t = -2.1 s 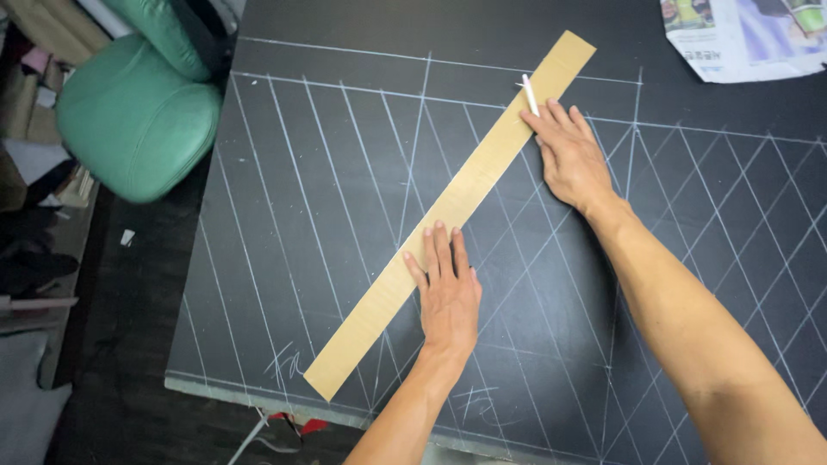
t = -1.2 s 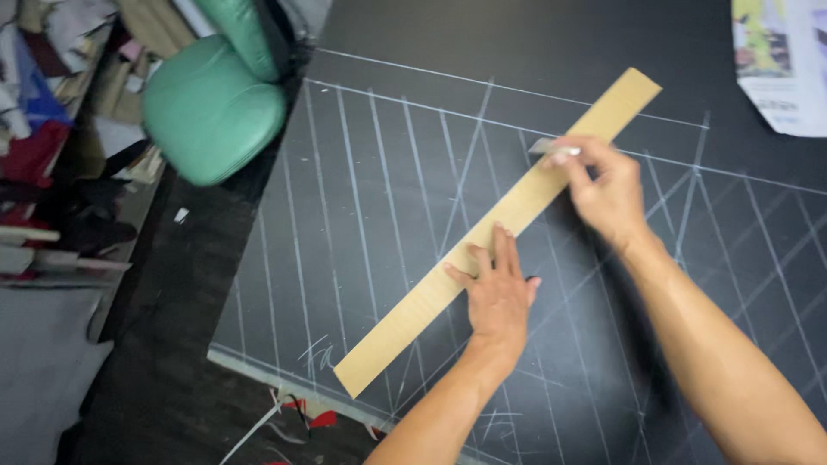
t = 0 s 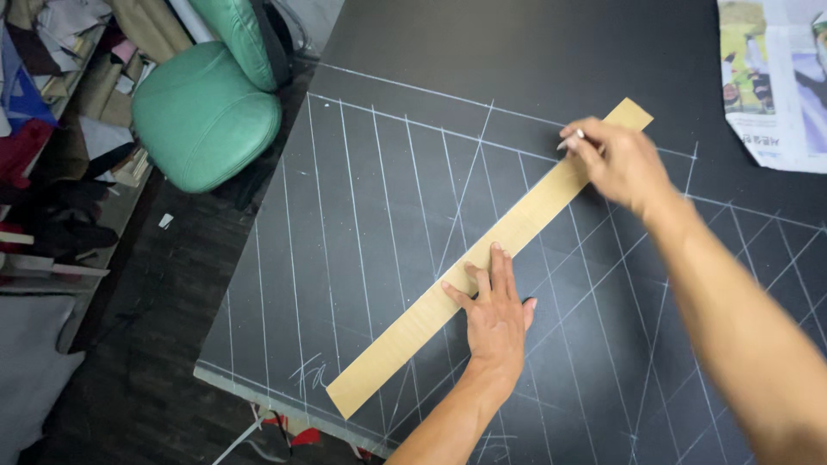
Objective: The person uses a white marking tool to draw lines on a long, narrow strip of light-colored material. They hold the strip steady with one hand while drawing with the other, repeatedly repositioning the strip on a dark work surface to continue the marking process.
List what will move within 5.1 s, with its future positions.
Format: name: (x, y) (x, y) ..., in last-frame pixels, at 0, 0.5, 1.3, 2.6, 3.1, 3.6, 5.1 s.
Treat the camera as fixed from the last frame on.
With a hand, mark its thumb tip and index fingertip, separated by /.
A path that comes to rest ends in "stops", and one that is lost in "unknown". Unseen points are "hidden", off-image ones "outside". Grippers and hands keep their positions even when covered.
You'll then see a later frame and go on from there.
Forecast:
long tan cardboard strip: (492, 254) (479, 229) (482, 230) (476, 238) (470, 249) (467, 254) (576, 313)
white marking pencil: (570, 141) (566, 150) (564, 151) (557, 153) (553, 159) (468, 210) (606, 404)
left hand: (531, 299)/(503, 251) (500, 291)/(479, 246) (499, 294)/(458, 246) (501, 299)/(463, 255) (523, 277)/(490, 238) (523, 283)/(491, 249) (579, 342)/(584, 302)
right hand: (577, 142)/(570, 135) (565, 187)/(555, 161) (564, 185)/(550, 157) (559, 188)/(546, 160) (551, 194)/(544, 166) (469, 201)/(468, 210) (595, 418)/(593, 397)

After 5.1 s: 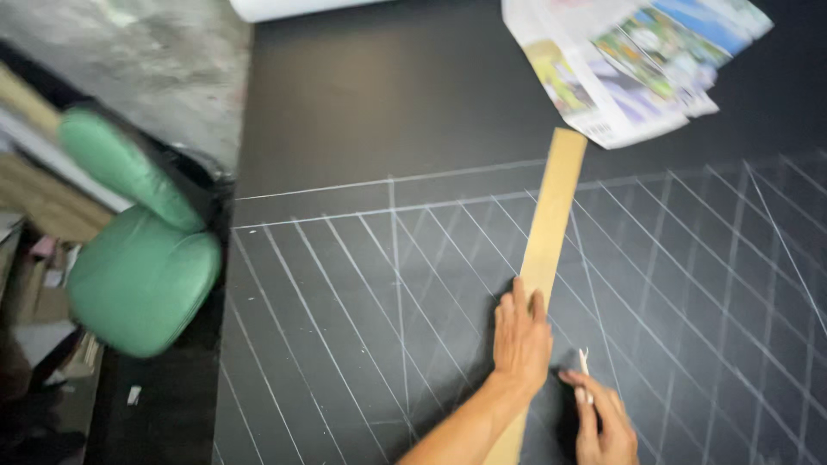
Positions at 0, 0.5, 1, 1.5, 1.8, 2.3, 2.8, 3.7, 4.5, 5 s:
long tan cardboard strip: (531, 304) (625, 283) (625, 292) (630, 294) (636, 287) (634, 292) (626, 290) (614, 276) (638, 276) (651, 271)
white marking pencil: (585, 375) (614, 449) (613, 449) (620, 451) (624, 445) (629, 441) (644, 405) (666, 213) (636, 427) (653, 423)
left hand: (544, 328)/(533, 291) (591, 335)/(628, 278) (596, 336)/(626, 266) (596, 339)/(626, 267) (597, 337)/(632, 261) (594, 344)/(631, 258) (586, 350)/(623, 254) (573, 348)/(622, 265) (598, 357)/(638, 266) (604, 351)/(647, 259)
right hand: (581, 392)/(573, 374) (557, 456)/(600, 435) (558, 457)/(600, 435) (563, 458)/(606, 436) (569, 455)/(610, 432) (573, 452)/(612, 427) (627, 425)/(639, 401) (670, 220)/(668, 207) (570, 442)/(624, 421) (584, 437)/(642, 413)

